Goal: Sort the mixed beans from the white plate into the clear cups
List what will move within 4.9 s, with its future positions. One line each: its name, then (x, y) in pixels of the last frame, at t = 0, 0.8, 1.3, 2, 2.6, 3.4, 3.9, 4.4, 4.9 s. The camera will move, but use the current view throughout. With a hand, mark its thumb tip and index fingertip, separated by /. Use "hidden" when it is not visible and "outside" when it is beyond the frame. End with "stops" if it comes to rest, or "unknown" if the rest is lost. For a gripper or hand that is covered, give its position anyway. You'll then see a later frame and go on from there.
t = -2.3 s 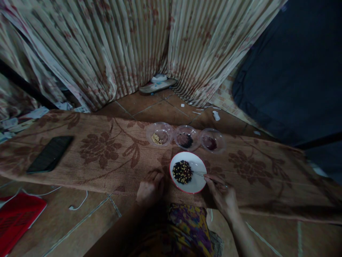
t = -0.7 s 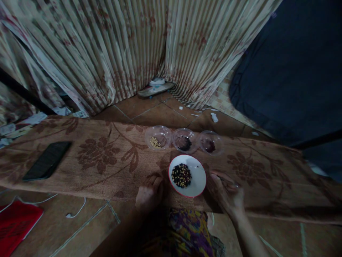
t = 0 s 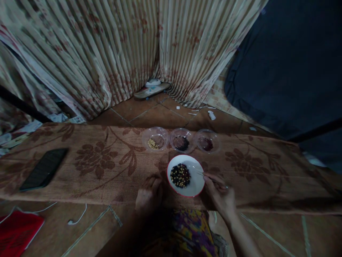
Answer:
metal tweezers: (205, 176) (202, 182) (202, 183) (201, 182) (204, 181) (201, 180) (230, 162) (214, 169) (199, 179)
right hand: (205, 178)/(203, 176) (202, 185)/(199, 184) (202, 186)/(199, 185) (202, 185)/(199, 184) (207, 184)/(204, 183) (204, 184)/(201, 183) (224, 160)/(221, 161) (213, 169)/(210, 169) (201, 180)/(198, 181)

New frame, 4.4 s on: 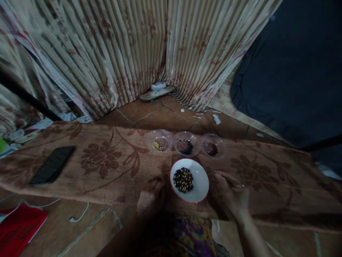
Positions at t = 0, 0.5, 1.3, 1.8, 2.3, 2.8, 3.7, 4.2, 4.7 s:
metal tweezers: (219, 175) (203, 184) (204, 184) (203, 184) (203, 184) (204, 184) (203, 184) (220, 180) (229, 170)
right hand: (218, 174)/(215, 174) (205, 186)/(202, 186) (205, 185)/(201, 185) (204, 186)/(201, 186) (204, 187)/(201, 186) (204, 186)/(201, 187) (204, 187)/(201, 187) (219, 179)/(215, 177) (224, 169)/(220, 169)

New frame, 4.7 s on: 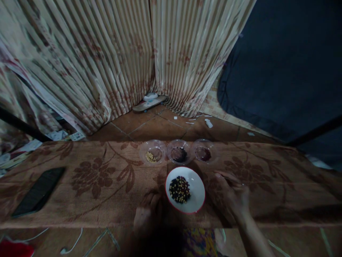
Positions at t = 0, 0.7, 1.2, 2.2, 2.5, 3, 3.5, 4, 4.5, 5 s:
metal tweezers: (221, 176) (199, 191) (199, 192) (203, 193) (200, 193) (200, 195) (200, 194) (207, 189) (227, 165) (202, 195)
right hand: (216, 176)/(214, 176) (200, 193)/(197, 194) (200, 195)/(198, 194) (205, 195)/(203, 194) (203, 196)/(201, 196) (201, 197)/(199, 197) (201, 197)/(198, 197) (208, 191)/(206, 191) (221, 164)/(220, 164) (203, 197)/(201, 198)

